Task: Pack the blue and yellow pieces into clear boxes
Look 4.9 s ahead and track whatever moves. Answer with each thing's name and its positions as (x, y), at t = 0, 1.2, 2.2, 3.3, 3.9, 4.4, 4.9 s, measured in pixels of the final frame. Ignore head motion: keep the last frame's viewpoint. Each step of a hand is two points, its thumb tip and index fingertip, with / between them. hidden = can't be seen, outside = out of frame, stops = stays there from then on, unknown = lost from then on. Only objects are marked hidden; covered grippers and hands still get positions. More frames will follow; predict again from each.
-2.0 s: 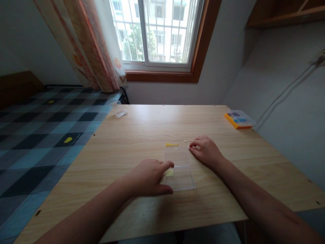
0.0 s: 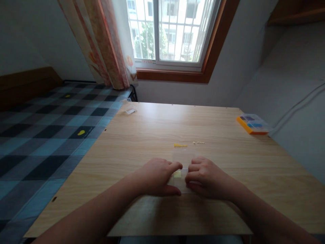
small pale yellow piece: (194, 143) (194, 143) (195, 146) (192, 179) (187, 176) (183, 174) (183, 175)
right hand: (190, 181)/(191, 187) (188, 176)/(188, 180) (197, 147)/(194, 143) (197, 177)/(196, 181) (191, 177)/(193, 182) (189, 177)/(187, 180) (189, 177)/(187, 180)

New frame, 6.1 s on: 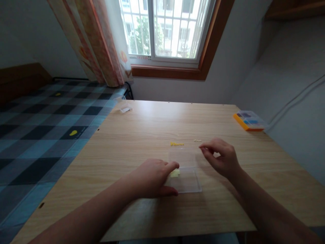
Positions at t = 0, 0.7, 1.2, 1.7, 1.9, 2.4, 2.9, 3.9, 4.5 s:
small pale yellow piece: (195, 140) (195, 141) (195, 144) (187, 172) (185, 175) (182, 180) (179, 176) (179, 177) hidden
right hand: (203, 150)/(199, 151) (197, 142)/(194, 140) (197, 145)/(194, 144) (192, 171)/(189, 175) (187, 181)/(187, 187) (189, 181)/(186, 185) (186, 179)/(183, 182) (187, 180)/(184, 184) (204, 140)/(200, 139)

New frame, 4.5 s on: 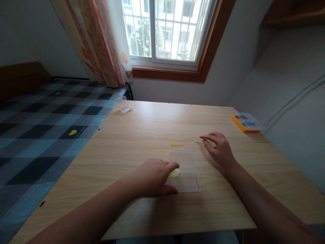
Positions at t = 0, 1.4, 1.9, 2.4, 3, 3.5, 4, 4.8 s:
small pale yellow piece: (196, 141) (186, 174) (181, 178) hidden hidden hidden (184, 181) (183, 176)
left hand: (175, 193)/(177, 170) (172, 156)/(172, 148) (174, 157)/(172, 153) (176, 168)/(175, 161) (176, 195)/(173, 177) (179, 195)/(176, 177) (177, 195)/(175, 181) (172, 192)/(169, 196)
right hand: (203, 141)/(199, 139) (191, 173)/(188, 177) (186, 177)/(186, 182) (190, 178)/(191, 185) (188, 175)/(191, 181) (189, 178)/(193, 184) (192, 181)/(195, 188) (191, 178)/(193, 185)

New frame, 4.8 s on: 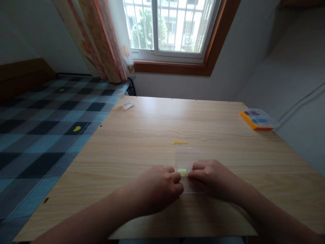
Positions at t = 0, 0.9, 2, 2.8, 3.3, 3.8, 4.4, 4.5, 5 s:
small pale yellow piece: hidden (202, 139) (202, 138) (188, 177) (188, 176) (187, 175) hidden hidden hidden
left hand: (175, 192)/(172, 195) (175, 191)/(173, 196) (180, 177)/(183, 149) (183, 182)/(183, 169) (183, 195)/(185, 170) stops
right hand: (195, 178)/(197, 185) (194, 177)/(196, 184) (204, 137)/(202, 138) (194, 179)/(198, 186) (195, 178)/(198, 184) (196, 179)/(197, 185) (196, 179)/(200, 186) (196, 179)/(199, 186) (195, 180)/(196, 186)

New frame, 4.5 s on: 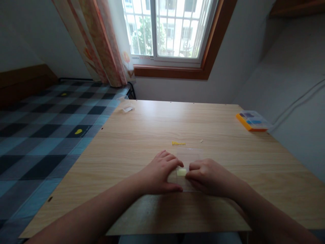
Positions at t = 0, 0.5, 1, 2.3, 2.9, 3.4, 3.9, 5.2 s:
small pale yellow piece: (201, 141) (201, 141) (201, 141) (208, 149) (189, 179) stops
left hand: (181, 193)/(183, 170) (181, 194)/(183, 171) (182, 190)/(182, 169) (178, 177)/(182, 158) (181, 196)/(184, 168) (181, 196)/(185, 169) stops
right hand: (193, 178)/(196, 185) (192, 179)/(192, 185) (207, 139)/(203, 136) (210, 151)/(208, 156) (196, 180)/(196, 187) (199, 180)/(197, 187) (196, 178)/(195, 185) (199, 179)/(197, 186)

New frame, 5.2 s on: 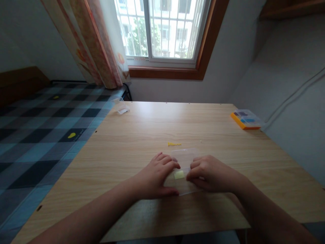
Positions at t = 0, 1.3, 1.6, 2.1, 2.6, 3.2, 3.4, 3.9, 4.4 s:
small pale yellow piece: (201, 142) (203, 152) (206, 154) (214, 147) (193, 179) (191, 175) (190, 177) (186, 172) (185, 171)
right hand: (196, 180)/(193, 187) (202, 153)/(202, 154) (206, 154)/(205, 155) (215, 150)/(214, 150) (197, 177)/(195, 180) (197, 175)/(193, 179) (198, 176)/(199, 185) (193, 174)/(194, 182) (193, 175)/(197, 183)

